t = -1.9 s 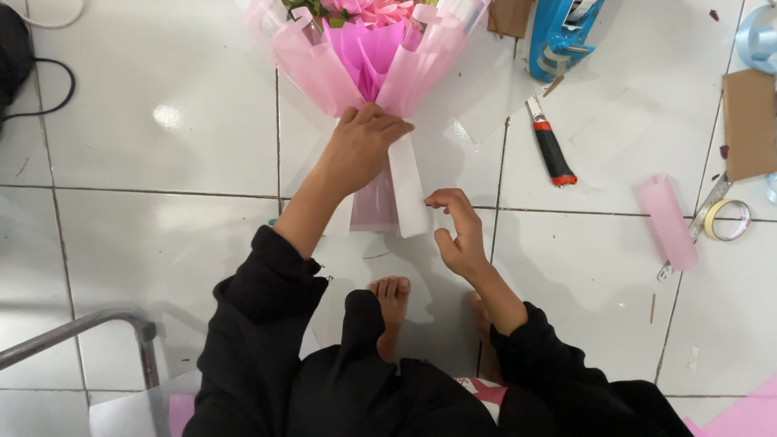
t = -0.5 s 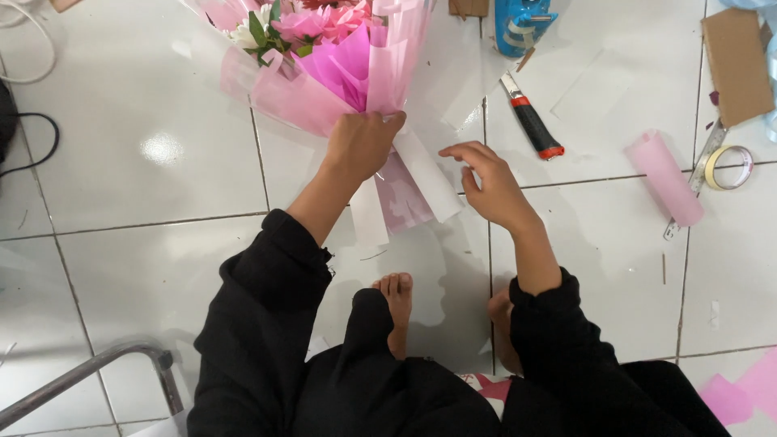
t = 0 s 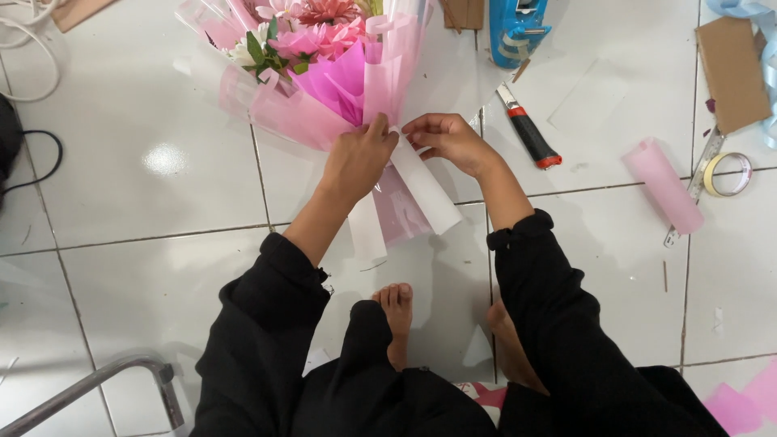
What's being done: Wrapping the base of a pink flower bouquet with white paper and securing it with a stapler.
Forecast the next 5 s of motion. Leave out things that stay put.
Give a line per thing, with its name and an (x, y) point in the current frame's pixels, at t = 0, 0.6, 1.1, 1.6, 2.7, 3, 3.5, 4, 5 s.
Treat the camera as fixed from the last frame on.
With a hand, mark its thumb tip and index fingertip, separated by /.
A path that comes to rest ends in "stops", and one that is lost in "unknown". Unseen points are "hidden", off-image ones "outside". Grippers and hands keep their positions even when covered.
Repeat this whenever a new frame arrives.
left hand: (375, 142)/(383, 146) (372, 149)/(378, 150) (387, 147)/(381, 148) (393, 145)/(387, 147) (381, 142)/(387, 148) (383, 150)/(387, 146) (363, 161)/(373, 151) (369, 159)/(374, 154) (378, 159)/(401, 143)
right hand: (413, 139)/(403, 131) (404, 141)/(401, 138) (403, 142)/(401, 139) (405, 143)/(402, 141) (406, 139)/(403, 144) (407, 153)/(404, 142) (420, 135)/(409, 134) (393, 150)/(385, 147) (391, 154)/(387, 145)

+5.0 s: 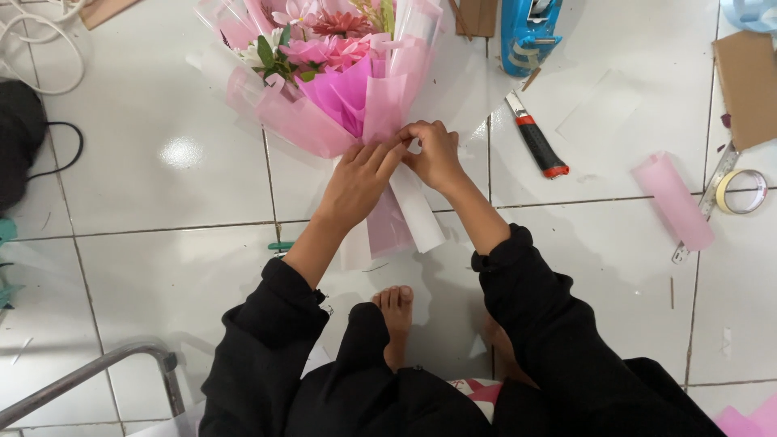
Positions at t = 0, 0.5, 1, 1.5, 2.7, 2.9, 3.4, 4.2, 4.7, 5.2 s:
pink wrapped flower bouquet: (352, 114) (350, 115) (353, 114) (350, 115) (348, 116) (345, 119) (345, 128) stops
small white paper sheet: (467, 108) (467, 108) (467, 108) (467, 108) (470, 112) (471, 120) (422, 175) (391, 228) (346, 197) (338, 194)
left hand: (384, 160)/(406, 145) (369, 176)/(376, 154) (374, 169)/(378, 157) (372, 168)/(382, 148) (337, 177)/(348, 163) (347, 179)/(359, 158) (402, 193)/(392, 172) (379, 238)/(389, 189) (325, 237)/(335, 191) (334, 197)/(345, 171)
right hand: (398, 155)/(394, 147) (390, 156)/(392, 148) (396, 148)/(398, 146) (413, 155)/(405, 148) (470, 145)/(457, 114) (459, 127)/(459, 120) (423, 177)/(439, 160) (392, 204)/(384, 219) (359, 185)/(356, 164) (336, 207)/(337, 207)

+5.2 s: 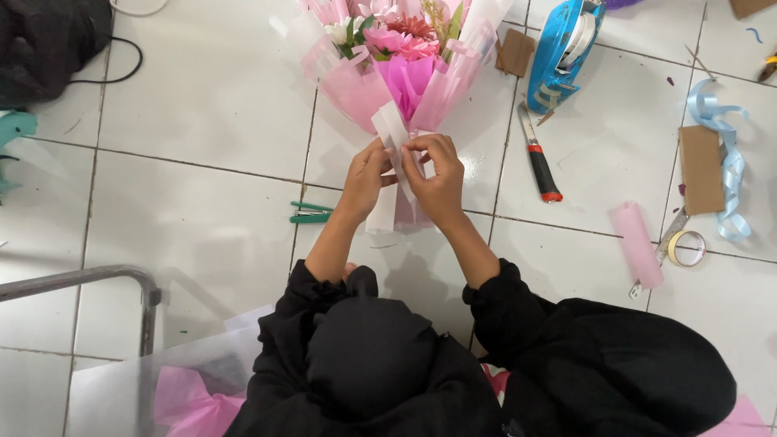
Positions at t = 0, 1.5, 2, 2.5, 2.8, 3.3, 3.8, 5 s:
small white paper sheet: (396, 146) (395, 146) (392, 146) (385, 144) (384, 142) (386, 139) (378, 133) (380, 166)
left hand: (390, 148)/(402, 131) (379, 151)/(379, 120) (378, 146)/(378, 120) (375, 146)/(371, 122) (370, 144)/(365, 121) (379, 147)/(372, 126) (375, 146)/(365, 107) (386, 147)/(375, 127)
right hand: (402, 148)/(404, 147) (395, 143)/(404, 119) (401, 141)/(403, 120) (399, 143)/(396, 127) (396, 143)/(400, 127) (398, 144)/(396, 130) (385, 157)/(380, 136) (389, 148)/(392, 132)

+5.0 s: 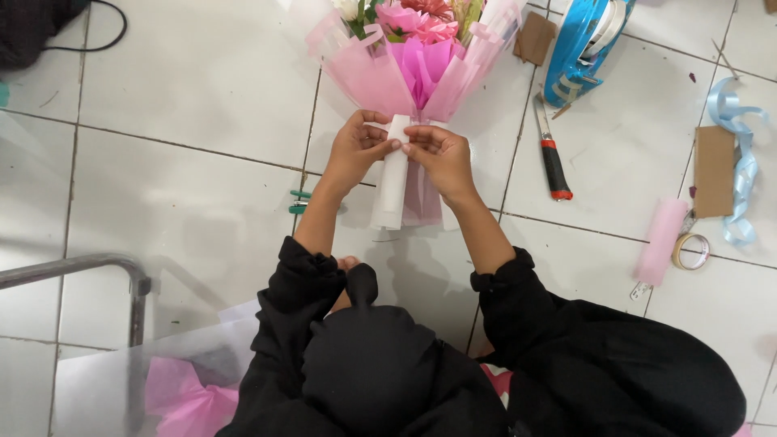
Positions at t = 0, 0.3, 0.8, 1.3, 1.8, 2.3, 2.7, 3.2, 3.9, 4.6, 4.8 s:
right hand: (402, 146)/(407, 129) (401, 154)/(403, 130) (409, 138)/(408, 126) (408, 135)/(409, 124) (411, 131)/(410, 120) (402, 125)/(406, 114) (407, 126)/(414, 118) (408, 127)/(413, 119) (408, 133)/(413, 122) stops

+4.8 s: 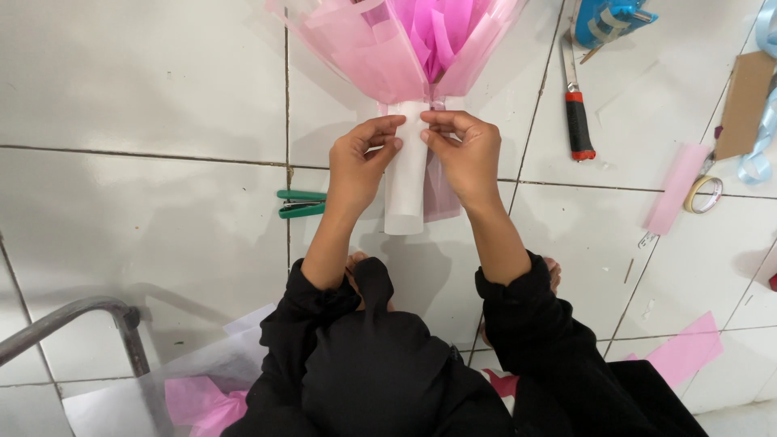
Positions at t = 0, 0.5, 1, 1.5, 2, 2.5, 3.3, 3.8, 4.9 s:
right hand: (421, 134)/(424, 114) (424, 131)/(420, 113) (420, 122)/(424, 107) (417, 131)/(425, 114) (418, 123)/(423, 107) (420, 122)/(418, 114) (417, 138)/(427, 113) (416, 140)/(438, 115) (405, 156)/(421, 135)

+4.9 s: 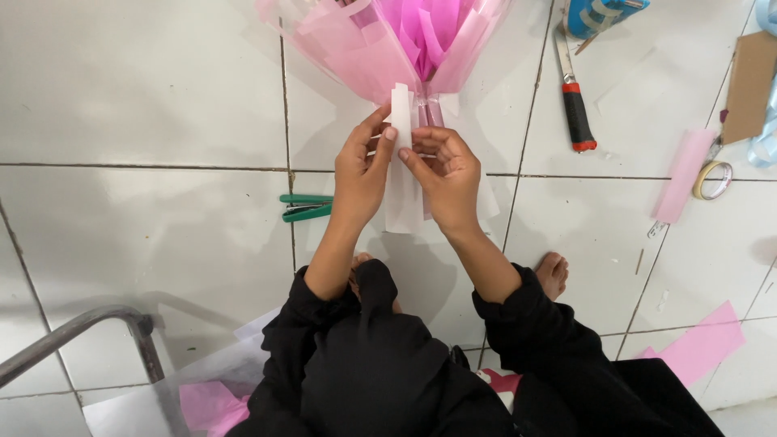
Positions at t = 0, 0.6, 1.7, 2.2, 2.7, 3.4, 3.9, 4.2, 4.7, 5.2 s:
left hand: (390, 128)/(387, 104) (401, 139)/(385, 115) (395, 136)/(392, 121) (395, 132)/(388, 115) (387, 127)/(370, 106) (397, 130)/(380, 103) (392, 124)/(386, 116) (391, 129)/(389, 103) (384, 159)/(392, 107) (384, 137)/(386, 117)
right hand: (400, 152)/(414, 130) (414, 124)/(419, 111) (412, 112)/(423, 104) (412, 109)/(425, 98) (418, 112)/(428, 98) (421, 117)/(434, 96) (411, 115)/(419, 109) (415, 118)/(414, 105) (414, 126)/(412, 105) (414, 125)/(422, 111)

